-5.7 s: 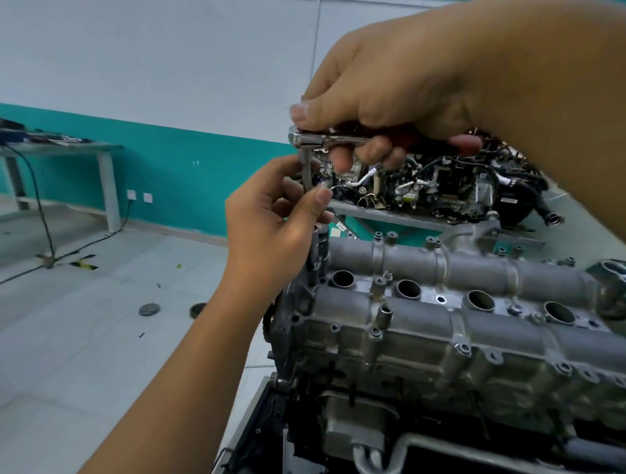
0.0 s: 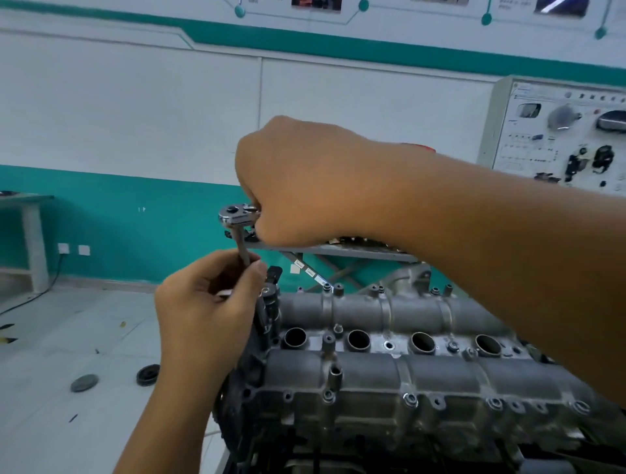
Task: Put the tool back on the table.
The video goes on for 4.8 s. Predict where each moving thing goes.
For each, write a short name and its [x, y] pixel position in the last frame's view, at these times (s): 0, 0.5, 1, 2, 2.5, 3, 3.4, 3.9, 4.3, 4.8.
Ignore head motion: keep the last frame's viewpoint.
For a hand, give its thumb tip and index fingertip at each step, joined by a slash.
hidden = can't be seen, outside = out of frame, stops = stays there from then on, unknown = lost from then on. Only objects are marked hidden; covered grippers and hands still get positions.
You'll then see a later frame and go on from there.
red-handled ratchet wrench with extension: [249, 213] [245, 215] [260, 199] [278, 196] [266, 203] [259, 205] [277, 203] [283, 213] [284, 209] [261, 202]
left hand: [261, 262]/[262, 263] [257, 257]/[261, 256] [255, 262]/[258, 256] [252, 260]/[246, 231] [260, 268]/[261, 245] [257, 246]/[256, 245] [263, 250]/[270, 242] [256, 245]/[262, 249] [256, 249]/[263, 243] [260, 248]/[264, 257]

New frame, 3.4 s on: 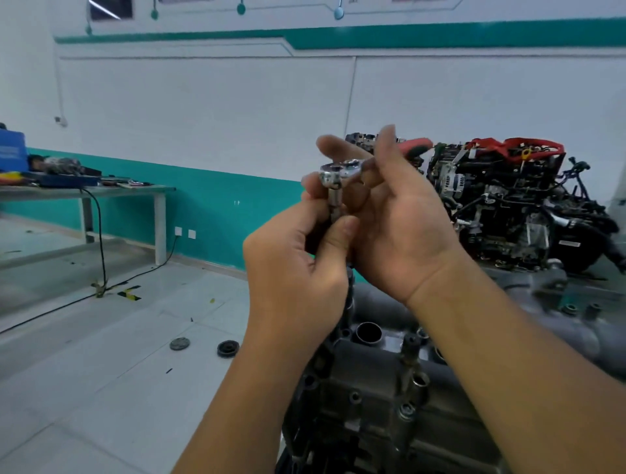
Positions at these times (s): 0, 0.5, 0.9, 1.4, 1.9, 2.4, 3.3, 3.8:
red-handled ratchet wrench with extension: [366, 164] [372, 175] [374, 169] [348, 162] [373, 167] [374, 163] [390, 168] [375, 168]
left hand: [344, 220]/[353, 212] [336, 213]/[342, 219] [336, 219]/[345, 212] [341, 217]/[344, 229] [339, 220]/[351, 222] [341, 223]/[352, 217] [347, 236]/[351, 237] [343, 230]/[352, 216]
right hand: [373, 135]/[324, 152] [310, 187]/[307, 164] [336, 161]/[316, 153] [355, 147]/[311, 154] [339, 184]/[327, 153] [343, 163]/[328, 152] [357, 147]/[325, 140] [327, 175]/[321, 154]

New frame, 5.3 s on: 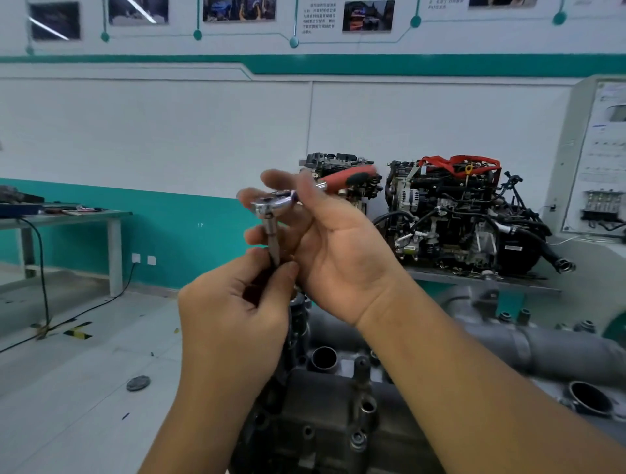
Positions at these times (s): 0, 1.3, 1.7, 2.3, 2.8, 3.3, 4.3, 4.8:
red-handled ratchet wrench with extension: [296, 194] [296, 195] [282, 192] [321, 196] [317, 198] [324, 197] [322, 209] [285, 212]
left hand: [294, 265]/[306, 259] [291, 272]/[295, 275] [283, 266]/[286, 283] [301, 254]/[287, 267] [293, 263]/[294, 271] [298, 268]/[294, 271] [299, 271]/[293, 280] [285, 277]/[286, 289]
right hand: [295, 177]/[264, 185] [296, 177]/[269, 180] [279, 193]/[261, 186] [297, 185]/[263, 187] [289, 190]/[269, 189] [296, 187]/[264, 187] [283, 232]/[289, 204] [290, 216]/[295, 204]

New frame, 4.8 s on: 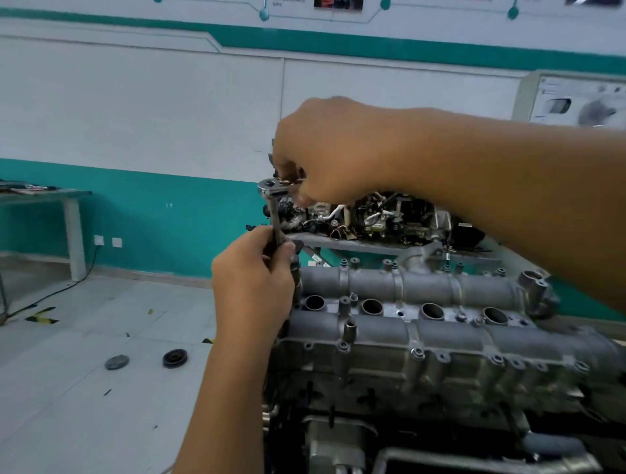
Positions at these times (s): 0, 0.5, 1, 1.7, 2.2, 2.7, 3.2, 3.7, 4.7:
red-handled ratchet wrench with extension: [288, 189] [316, 219] [283, 186] [275, 194] [282, 190] [282, 188] [290, 185] [290, 186] [296, 189]
left hand: [286, 239]/[288, 248] [290, 243]/[290, 250] [288, 234]/[291, 250] [288, 237]/[283, 225] [290, 244]/[287, 211] [290, 244]/[272, 191] [290, 243]/[278, 189] [291, 240]/[288, 198] [293, 232]/[292, 233]

